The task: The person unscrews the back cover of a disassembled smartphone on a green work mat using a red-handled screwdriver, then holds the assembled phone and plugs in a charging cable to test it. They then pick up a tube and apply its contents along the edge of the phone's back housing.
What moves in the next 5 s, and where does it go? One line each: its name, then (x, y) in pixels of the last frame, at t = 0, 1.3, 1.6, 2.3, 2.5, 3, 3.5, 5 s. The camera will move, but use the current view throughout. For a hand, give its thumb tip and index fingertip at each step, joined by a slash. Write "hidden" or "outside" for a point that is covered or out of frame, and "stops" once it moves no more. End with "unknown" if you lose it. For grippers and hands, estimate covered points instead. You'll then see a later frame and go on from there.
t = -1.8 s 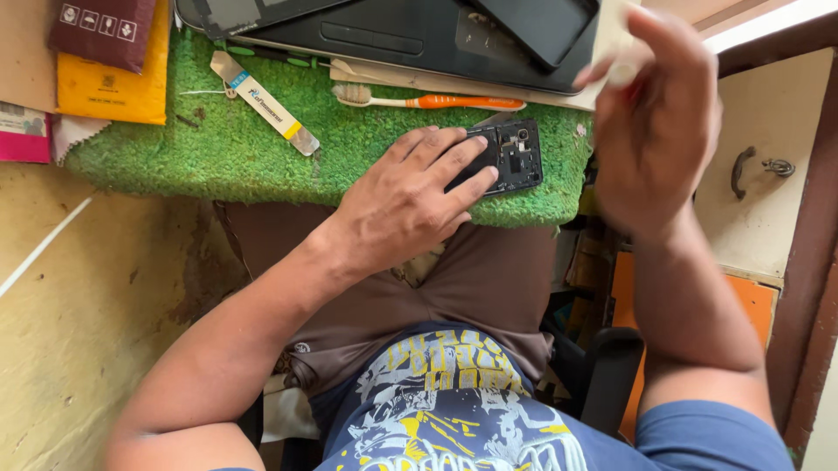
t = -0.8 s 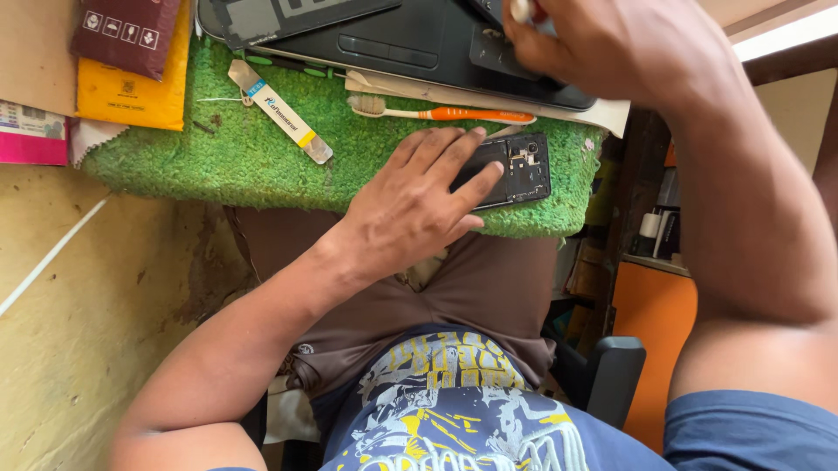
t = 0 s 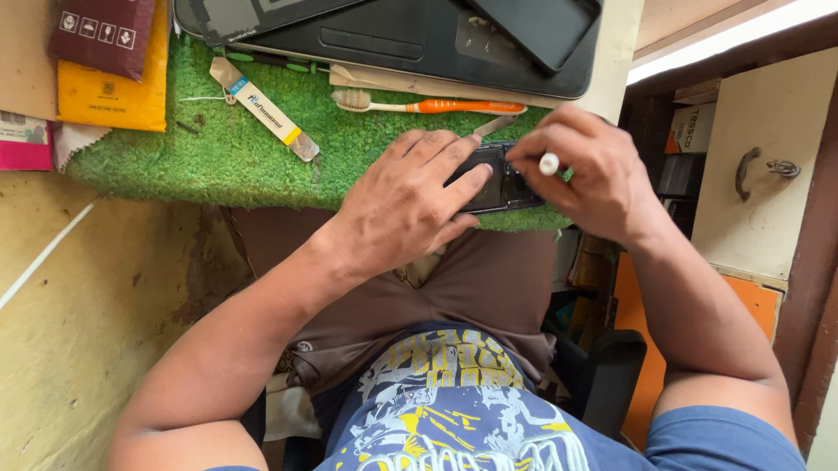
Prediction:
red-handled screwdriver: (551, 165) (553, 146) (609, 103) (578, 108) (576, 109) (579, 111) (580, 112) (540, 119)
left hand: (466, 224)/(483, 167) (468, 223)/(488, 155) (468, 219)/(495, 151) (466, 222)/(496, 157) (465, 223)/(496, 158) (465, 223)/(496, 158) (465, 222)/(497, 157) (444, 228)/(457, 127)
right hand: (522, 167)/(518, 153) (527, 139)/(526, 131) (589, 120)/(593, 71) (566, 112)/(609, 65) (567, 113)/(607, 69) (571, 117)/(612, 70) (568, 117)/(611, 68) (513, 148)/(532, 104)

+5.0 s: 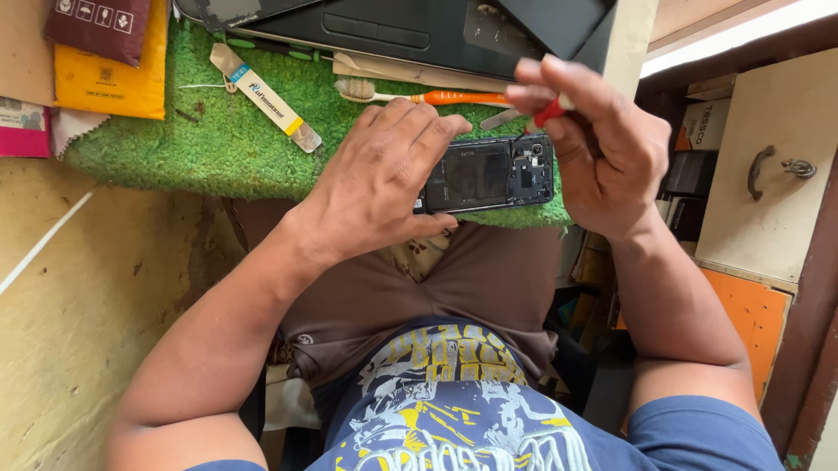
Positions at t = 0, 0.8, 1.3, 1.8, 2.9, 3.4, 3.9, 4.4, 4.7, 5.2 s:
red-handled screwdriver: (549, 113) (545, 121) (574, 131) (555, 117) hidden hidden (562, 148) (617, 123) (651, 105) (631, 100)
left hand: (448, 222)/(463, 120) (452, 222)/(459, 128) (453, 221)/(463, 131) (450, 222)/(472, 134) (468, 222)/(509, 132) (462, 221)/(495, 134) (456, 220)/(487, 134) (477, 228)/(514, 142) (487, 233)/(527, 148) (486, 231)/(524, 146)
right hand: (520, 143)/(541, 97) (533, 126)/(550, 92) (532, 130)/(556, 94) (541, 121)/(554, 88) unknown

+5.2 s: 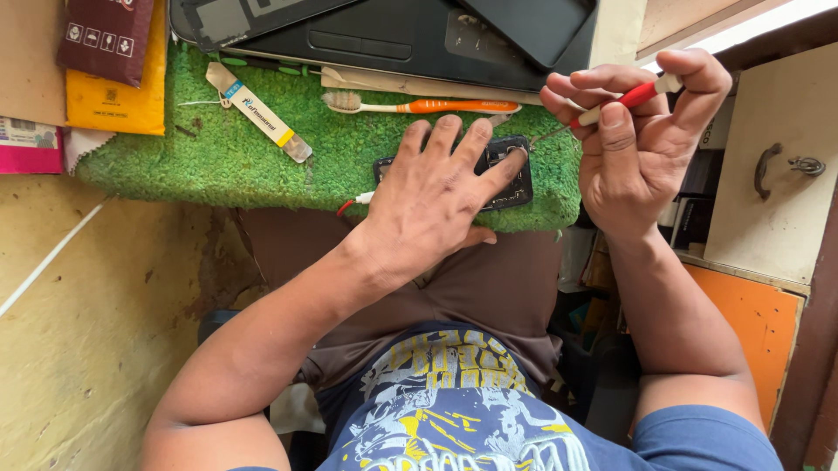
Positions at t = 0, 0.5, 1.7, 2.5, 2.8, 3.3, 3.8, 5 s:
red-handled screwdriver: (625, 102) (608, 99) (591, 123) (559, 144) (565, 133) (566, 129) (567, 124) hidden
left hand: (485, 236)/(521, 150) (485, 232)/(519, 150) (485, 232)/(517, 152) (448, 233)/(446, 138) (444, 233)/(437, 146) stops
right hand: (613, 103)/(670, 57) (592, 105)/(643, 58) (574, 125)/(618, 89) (542, 145)/(564, 114) (549, 135)/(569, 109) (533, 147)/(556, 116) (542, 145)/(569, 111) (542, 2)/outside

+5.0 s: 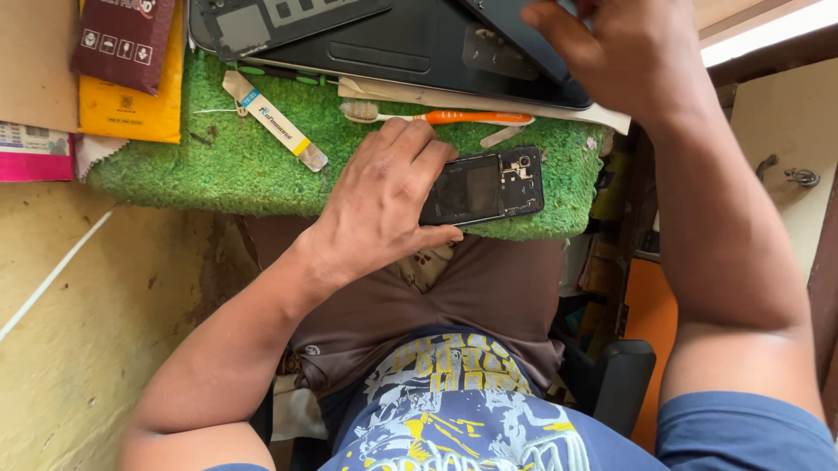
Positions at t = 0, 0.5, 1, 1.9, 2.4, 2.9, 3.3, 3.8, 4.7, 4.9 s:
red-handled screwdriver: hidden hidden (543, 13) hidden hidden hidden (578, 174) (563, 172) (658, 143) (651, 149)
black phone case: (524, 29) (524, 29) (499, 2) (496, 38) stops
left hand: (452, 238)/(448, 153) (455, 243)/(451, 157) (458, 245)/(454, 156) (461, 242)/(455, 158) (462, 242)/(456, 158) (461, 242)/(460, 158) (461, 237)/(464, 143) (476, 235)/(506, 171) (484, 244)/(521, 174) (483, 244)/(523, 175)

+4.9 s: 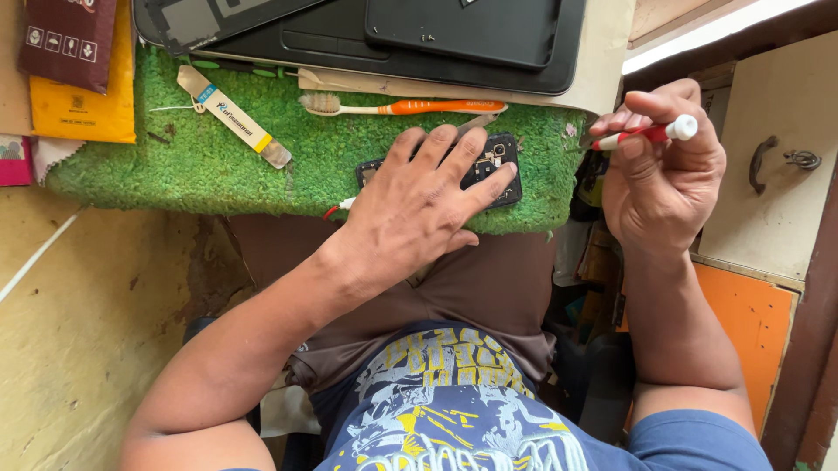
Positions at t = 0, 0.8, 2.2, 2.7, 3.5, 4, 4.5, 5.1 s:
red-handled screwdriver: (639, 135) (611, 142) (607, 143) (603, 152) (604, 144) (598, 149) (551, 157) (541, 159)
left hand: (470, 237)/(509, 165) (466, 244)/(504, 169) (464, 240)/(503, 168) (465, 238)/(505, 167) (465, 239)/(503, 169) (465, 239)/(504, 168) (468, 239)/(505, 163) (448, 232)/(464, 150)
right hand: (633, 138)/(641, 103) (599, 149)/(626, 119) (596, 149)/(623, 120) (586, 157)/(613, 131) (588, 150)/(617, 123) (577, 150)/(608, 128) (536, 166)/(553, 120) (526, 171)/(544, 139)

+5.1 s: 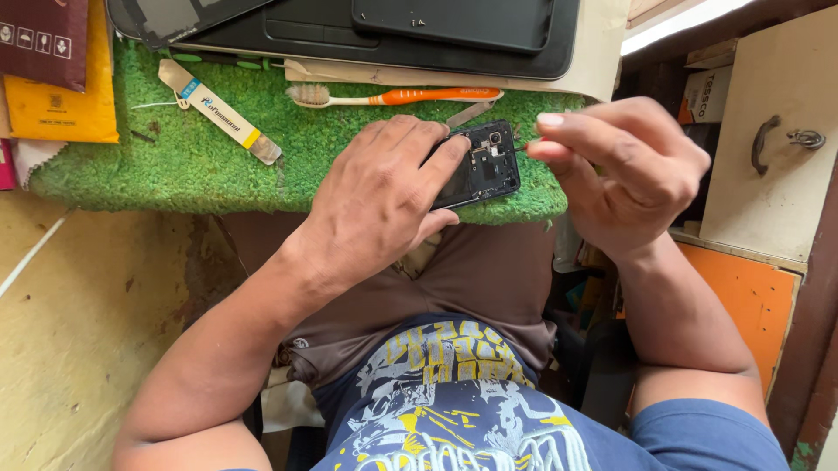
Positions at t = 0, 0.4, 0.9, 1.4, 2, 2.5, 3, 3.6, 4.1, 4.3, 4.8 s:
red-handled screwdriver: (540, 147) (545, 140) (551, 131) (533, 147) (595, 104) outside (446, 5) (547, 123) (529, 136) (537, 135) (620, 83)
left hand: (446, 223)/(460, 139) (448, 223)/(459, 140) (448, 224)/(460, 142) (450, 224)/(460, 141) (448, 226)/(457, 138) (438, 231)/(439, 133) (441, 230)/(442, 134) (448, 229)/(462, 124) (457, 223)/(483, 136) (458, 226)/(486, 135) (455, 222)/(490, 134)
right hand: (525, 159)/(542, 125) (528, 149)/(541, 121) (545, 143)/(549, 106) (535, 145)/(547, 122) (575, 110)/(617, 39) (457, 26)/(468, 8) (449, 23)/(462, 7) (520, 122)/(528, 107) (524, 144)/(511, 121) (533, 138)/(516, 118) (617, 82)/(659, 32)

